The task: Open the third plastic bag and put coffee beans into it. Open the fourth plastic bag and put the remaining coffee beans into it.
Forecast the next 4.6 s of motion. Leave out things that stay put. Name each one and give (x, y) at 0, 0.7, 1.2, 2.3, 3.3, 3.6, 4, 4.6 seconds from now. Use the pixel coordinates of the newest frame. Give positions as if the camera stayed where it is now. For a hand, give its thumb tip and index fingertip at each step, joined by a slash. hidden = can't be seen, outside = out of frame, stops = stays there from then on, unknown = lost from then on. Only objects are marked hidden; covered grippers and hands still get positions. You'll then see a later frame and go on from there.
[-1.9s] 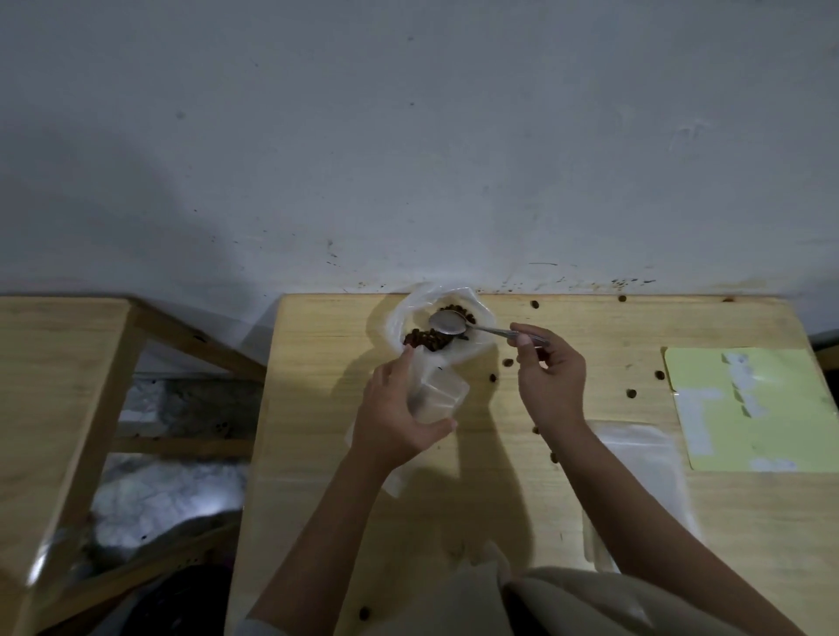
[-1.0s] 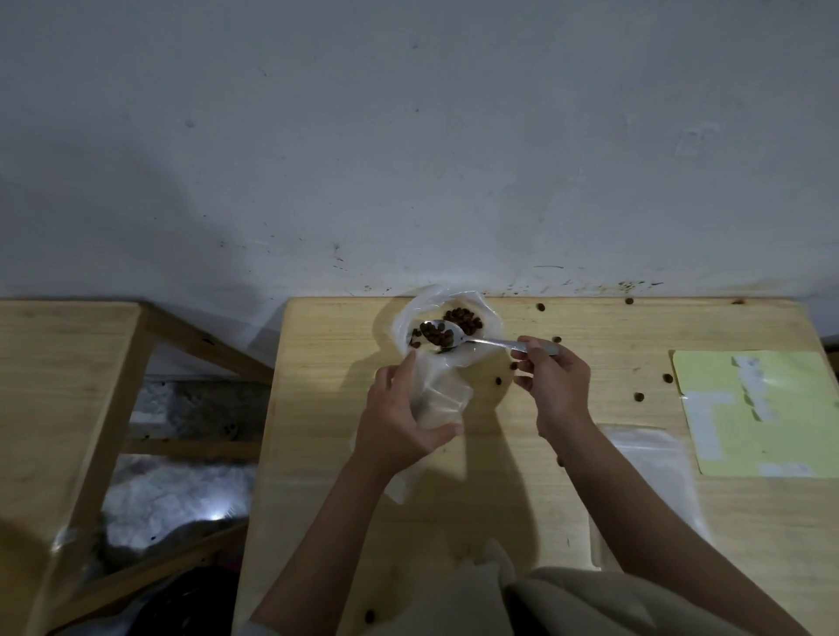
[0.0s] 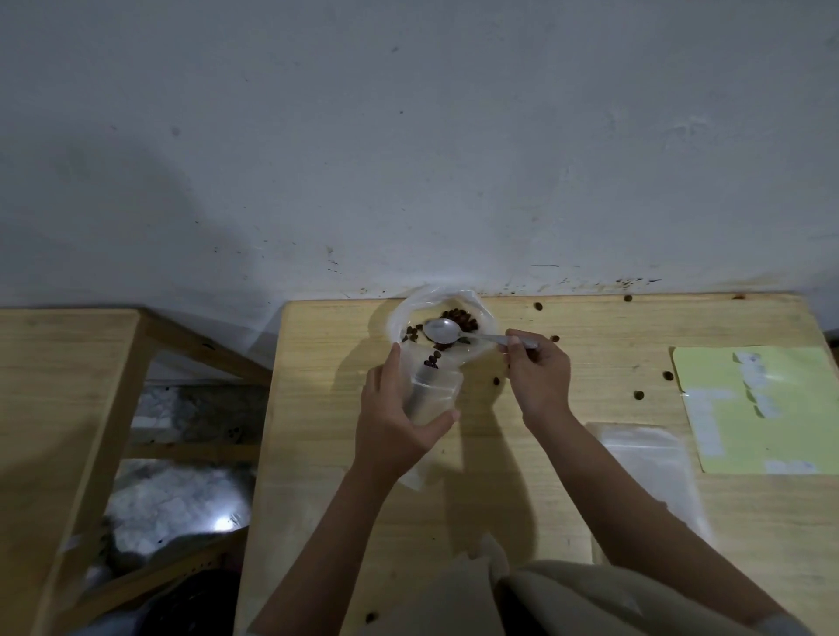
frosted zip bag: (429, 400) (457, 415) (537, 494) (710, 530) (699, 492) (678, 514) (648, 520) (663, 510)
left hand: (460, 412)/(398, 347) (507, 451)/(418, 352) (495, 455)/(500, 466) (720, 500)/(710, 503) (709, 465)/(713, 467) (674, 479)/(684, 486) (638, 485)/(607, 451) (518, 500)/(499, 460)
right hand: (513, 339)/(505, 337) (490, 414)/(496, 413) (600, 455)/(597, 467) (781, 538)/(765, 513) (763, 463)/(759, 472) (742, 463)/(717, 465) (701, 510)/(726, 477) (624, 492)/(622, 470)

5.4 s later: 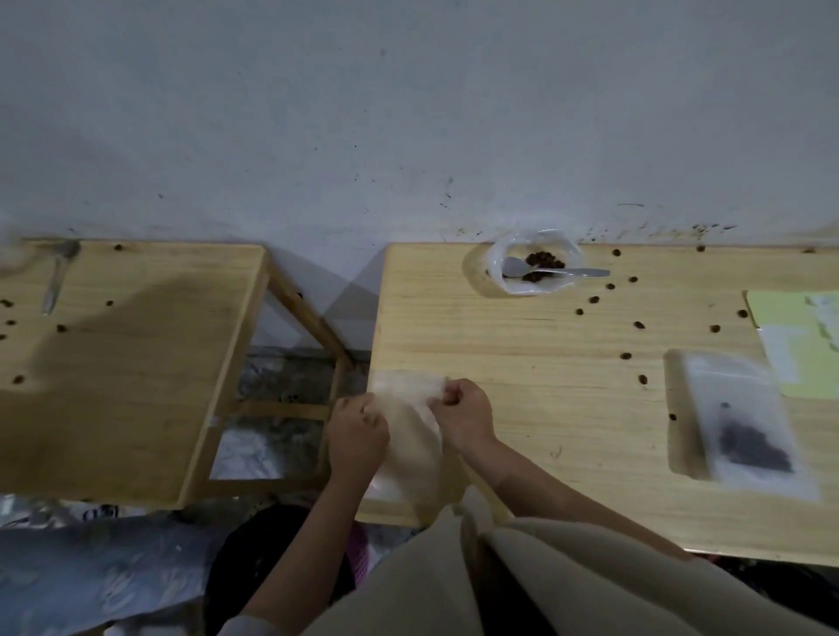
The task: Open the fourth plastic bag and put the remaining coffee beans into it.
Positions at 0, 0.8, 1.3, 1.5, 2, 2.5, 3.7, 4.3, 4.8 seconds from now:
frosted zip bag: (405, 430) (556, 325) (623, 303) (627, 314) (627, 303) (598, 314) (585, 348) (606, 313) (600, 329)
left hand: (377, 414)/(373, 401) (554, 307)/(545, 303) (604, 300)/(601, 287) (609, 289)/(596, 280) (604, 293)/(608, 281) (590, 302)/(600, 288) (574, 335)/(577, 326) (619, 367)/(571, 284) (571, 384)/(529, 297)
right hand: (432, 398)/(437, 394) (568, 319)/(567, 325) (609, 324)/(620, 327) (609, 318)/(618, 321) (610, 307)/(616, 295) (616, 316)/(617, 309) (612, 326)/(587, 316) (622, 318)/(624, 311) (620, 339)/(635, 313)

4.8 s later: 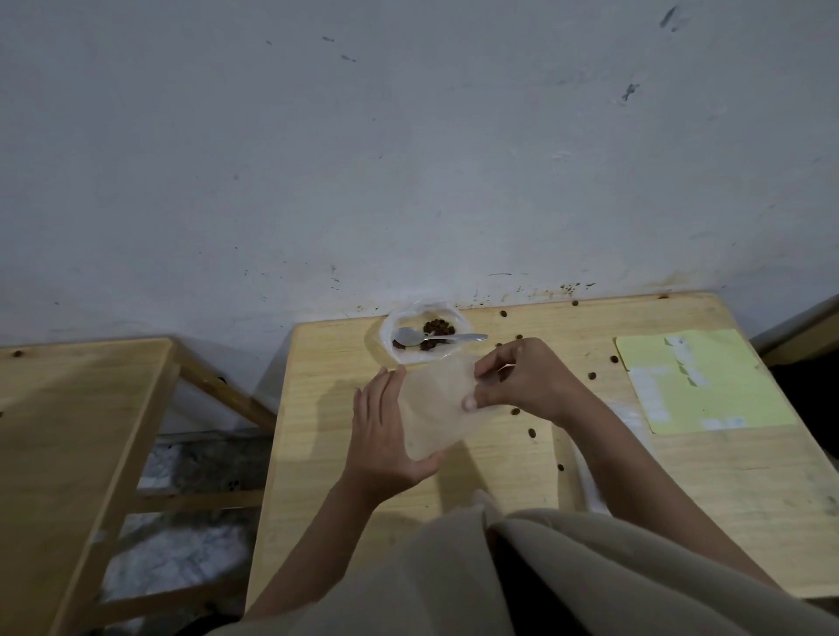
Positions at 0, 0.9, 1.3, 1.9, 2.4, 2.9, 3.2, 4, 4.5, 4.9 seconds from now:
metal spoon: (440, 337) (440, 337) (440, 337) (440, 337) (434, 322) (455, 304) (464, 316) (461, 337) (492, 324) (478, 322)
frosted zip bag: (442, 403) (440, 405) (432, 399) (419, 405) (419, 381) (429, 371) (431, 373) (428, 386) (430, 382) (435, 380)
left hand: (444, 453)/(400, 372) (442, 449)/(399, 373) (444, 445)/(390, 365) (445, 430)/(402, 359) (446, 388)/(392, 329) (455, 392)/(397, 312) (460, 393)/(399, 315) (457, 400)/(395, 326) stops
right hand: (461, 410)/(476, 383) (471, 403)/(488, 393) (460, 392)/(470, 378) (478, 351)/(488, 361) (457, 318)/(457, 321) (475, 308)/(467, 301) (488, 321)/(482, 316) (498, 337)/(486, 334) (541, 311)/(525, 309) (515, 309)/(503, 309)

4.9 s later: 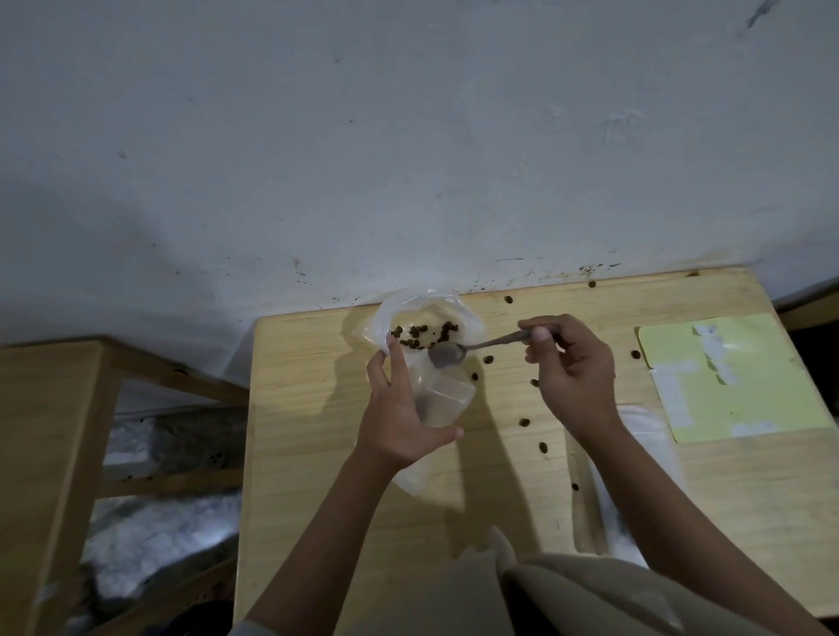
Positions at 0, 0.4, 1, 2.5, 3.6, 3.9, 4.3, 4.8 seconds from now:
metal spoon: (490, 342) (482, 321) (480, 329) (476, 345) (498, 374) (517, 330) (487, 326) (491, 340)
frosted zip bag: (434, 404) (434, 406) (442, 408) (448, 409) stops
left hand: (466, 427)/(388, 331) (466, 429)/(389, 331) (474, 433)/(404, 330) (479, 440)/(410, 338) (478, 437)/(400, 342) (479, 438)/(402, 341) stops
right hand: (539, 326)/(523, 324) (515, 332)/(506, 317) (529, 327)/(518, 325) (523, 345)/(508, 345) (543, 357)/(530, 358) (568, 332)/(553, 326) (519, 298)/(511, 305) (544, 332)/(528, 336)

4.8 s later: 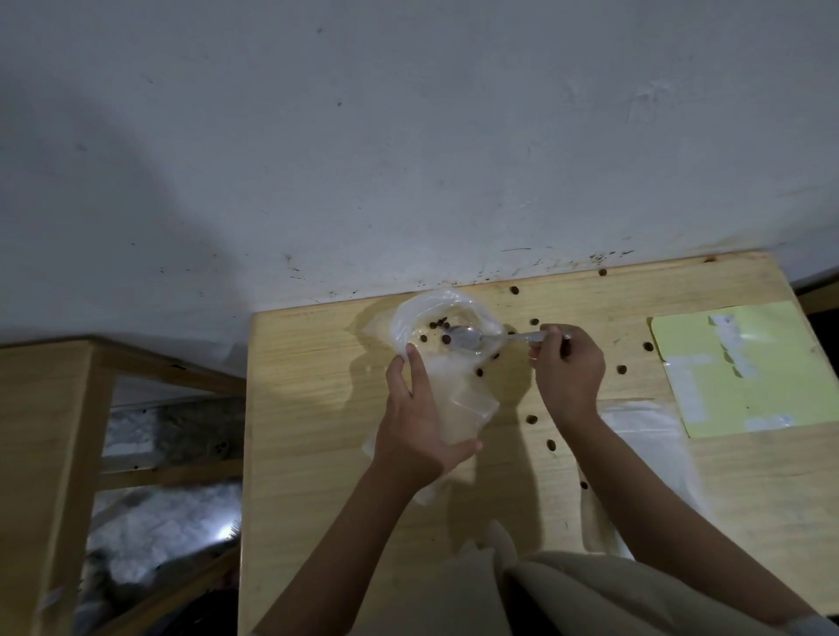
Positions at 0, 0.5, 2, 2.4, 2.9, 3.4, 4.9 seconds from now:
metal spoon: (498, 337) (485, 336) (473, 305) (466, 304) (467, 308) (502, 327) (509, 326)
frosted zip bag: (452, 417) (453, 415) (430, 380) (439, 369) (435, 373) (435, 388) (431, 413)
left hand: (489, 440)/(409, 340) (487, 438)/(404, 341) (467, 395)/(385, 307) (477, 389)/(395, 297) (471, 389)/(392, 297) (471, 406)/(396, 310) (468, 418)/(396, 336)
right hand: (554, 328)/(537, 331) (534, 342)/(514, 348) (518, 304)/(502, 310) (512, 304)/(498, 306) (527, 312)/(513, 313) (569, 315)/(553, 318) (524, 390)/(519, 365)

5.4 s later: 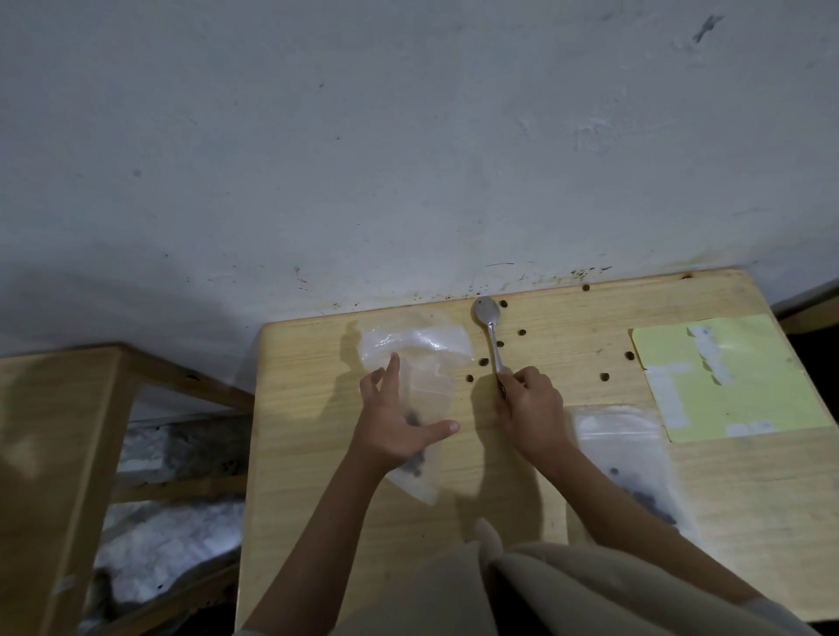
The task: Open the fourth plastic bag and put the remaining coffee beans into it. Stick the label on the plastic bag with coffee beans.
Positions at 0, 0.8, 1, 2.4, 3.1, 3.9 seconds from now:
frosted zip bag: (422, 420) (461, 452) (487, 482) (507, 573) (648, 528) (633, 490)
left hand: (458, 425)/(393, 351) (495, 465)/(421, 380) (446, 428)/(447, 433) (501, 535)/(502, 539) (591, 460)/(614, 468) (599, 444)/(588, 449)
right hand: (506, 404)/(505, 381) (496, 417)/(496, 424) (533, 426)/(529, 432) (527, 558)/(537, 547) (683, 463)/(709, 443) (645, 447)/(653, 433)

